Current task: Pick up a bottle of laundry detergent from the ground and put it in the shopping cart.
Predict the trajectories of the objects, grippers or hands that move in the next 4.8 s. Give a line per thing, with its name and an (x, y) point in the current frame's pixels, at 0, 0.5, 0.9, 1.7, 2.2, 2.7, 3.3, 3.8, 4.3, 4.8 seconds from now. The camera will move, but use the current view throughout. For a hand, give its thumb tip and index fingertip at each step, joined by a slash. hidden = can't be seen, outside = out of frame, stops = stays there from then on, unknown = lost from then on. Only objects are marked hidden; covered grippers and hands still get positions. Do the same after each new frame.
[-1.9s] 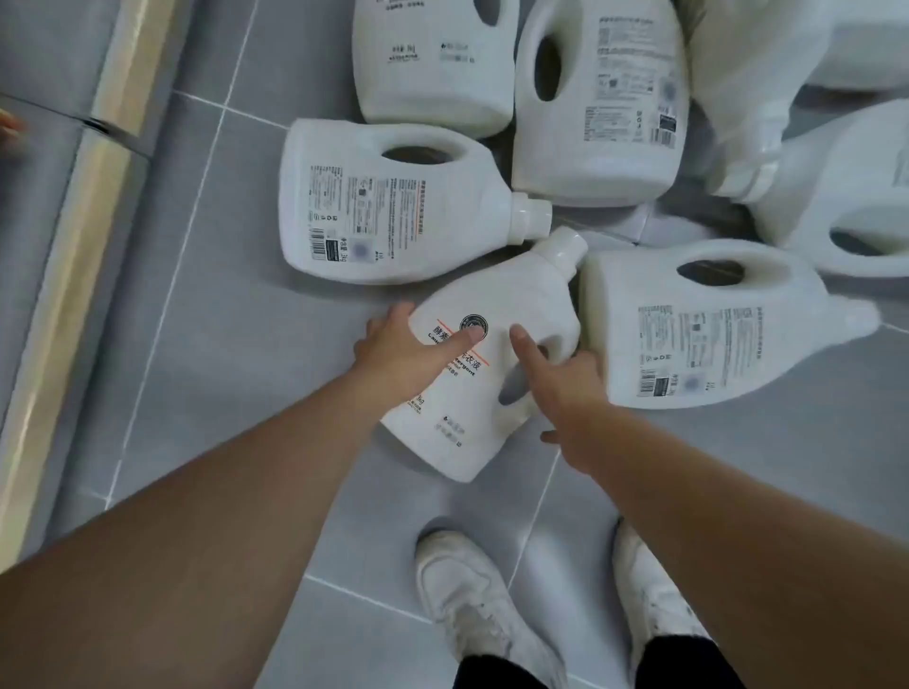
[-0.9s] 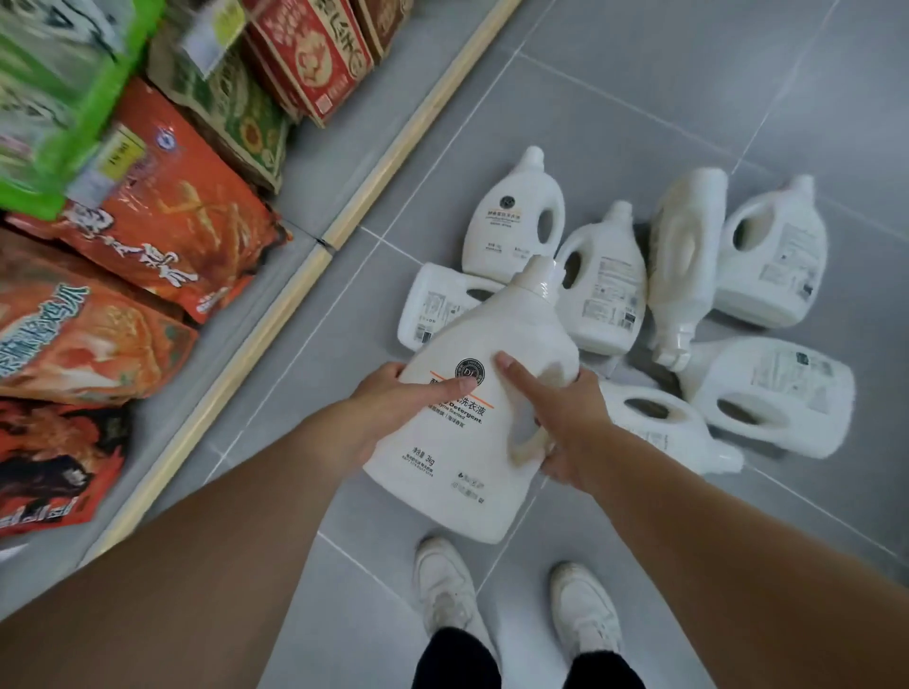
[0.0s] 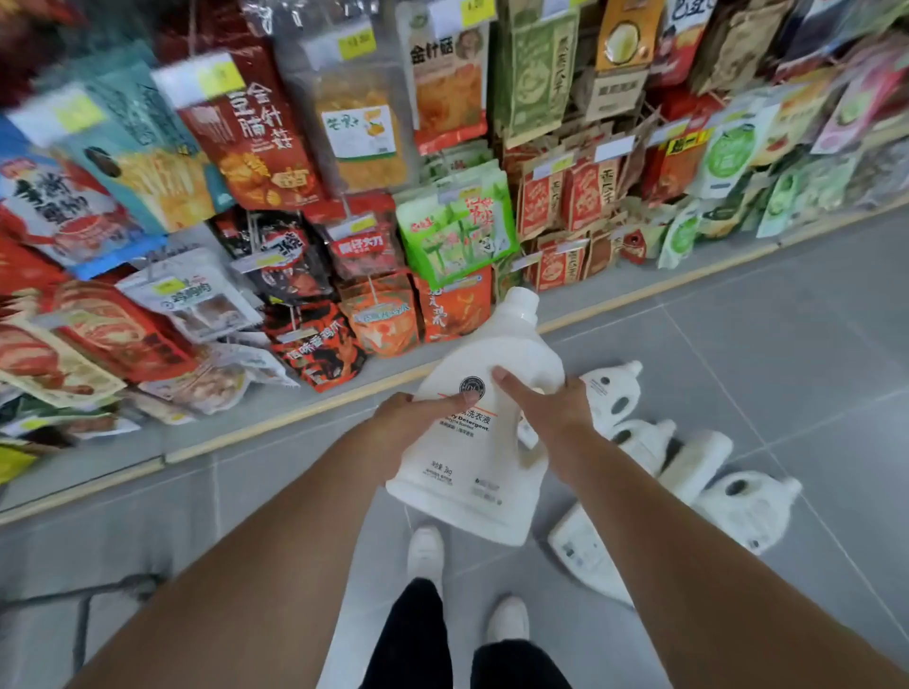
white laundry detergent bottle: (476, 423) (281, 505) (3, 642) outside outside outside outside outside outside outside
left hand: (489, 398)/(462, 416) (254, 473)/(271, 506) outside outside outside outside outside outside outside outside
right hand: (496, 368)/(536, 382) (247, 431)/(347, 406) outside/(126, 486) outside outside outside outside outside outside outside

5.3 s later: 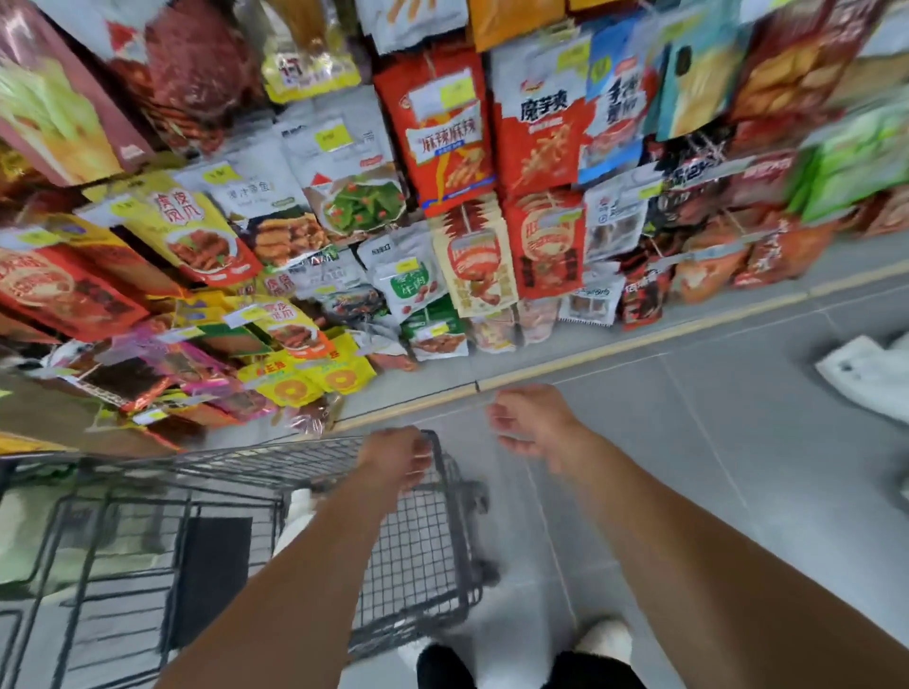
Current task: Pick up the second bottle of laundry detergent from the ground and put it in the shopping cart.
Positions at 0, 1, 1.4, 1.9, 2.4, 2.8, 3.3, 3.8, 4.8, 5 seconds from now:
white laundry detergent bottle: (869, 376) (869, 376) (869, 376) (869, 376) (869, 376) (869, 376) (877, 386) (875, 380) outside outside
left hand: (412, 437)/(419, 442) (868, 387)/(862, 398) outside outside outside outside outside/(878, 363) (903, 368)/(884, 362) outside outside
right hand: (498, 402)/(496, 399) outside outside outside outside outside outside/(902, 401) outside/(901, 392) outside outside

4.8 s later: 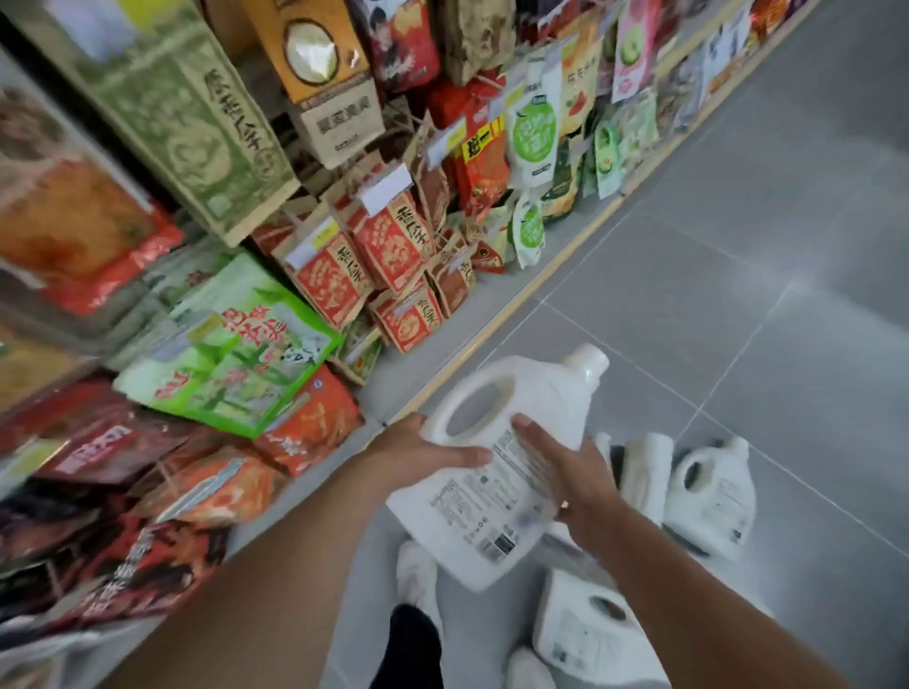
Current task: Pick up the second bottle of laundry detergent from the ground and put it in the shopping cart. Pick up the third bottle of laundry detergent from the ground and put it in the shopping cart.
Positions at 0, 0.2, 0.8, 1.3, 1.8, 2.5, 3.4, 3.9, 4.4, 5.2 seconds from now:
white laundry detergent bottle: (494, 466) (452, 485) outside outside hidden hidden hidden outside outside outside
left hand: (494, 462)/(453, 437) (447, 480)/(398, 456) outside unknown
right hand: (514, 426)/(530, 431) (456, 411)/(525, 404) outside unknown

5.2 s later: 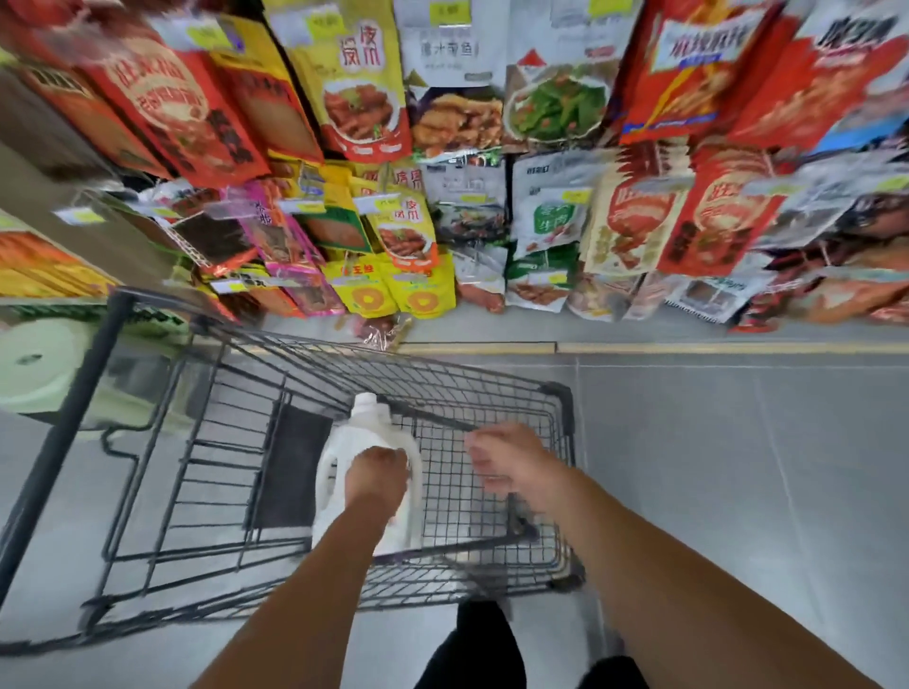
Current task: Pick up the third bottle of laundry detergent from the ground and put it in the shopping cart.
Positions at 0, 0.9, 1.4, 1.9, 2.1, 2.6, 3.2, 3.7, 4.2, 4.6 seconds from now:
left hand: (402, 455)/(407, 469) outside outside outside outside outside outside outside outside outside
right hand: (469, 441)/(469, 443) outside outside outside outside outside outside outside outside outside

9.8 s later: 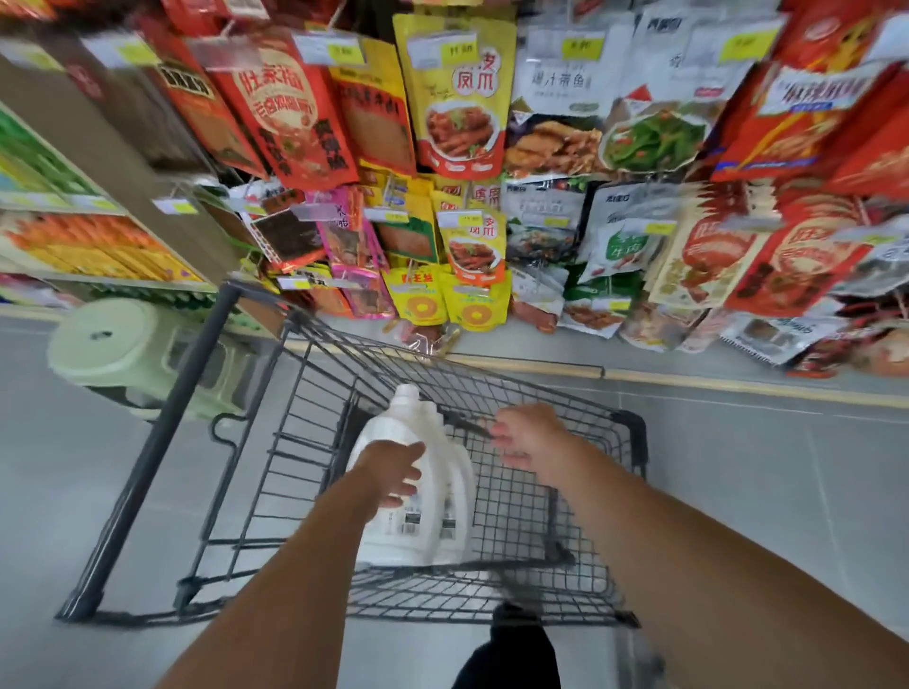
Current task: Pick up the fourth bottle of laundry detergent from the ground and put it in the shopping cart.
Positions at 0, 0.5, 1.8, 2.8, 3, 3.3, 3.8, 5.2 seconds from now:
left hand: (423, 446)/(419, 467) (621, 474)/(636, 489) outside outside outside outside outside outside
right hand: (498, 422)/(494, 424) (771, 478)/(778, 479) outside outside outside outside outside outside

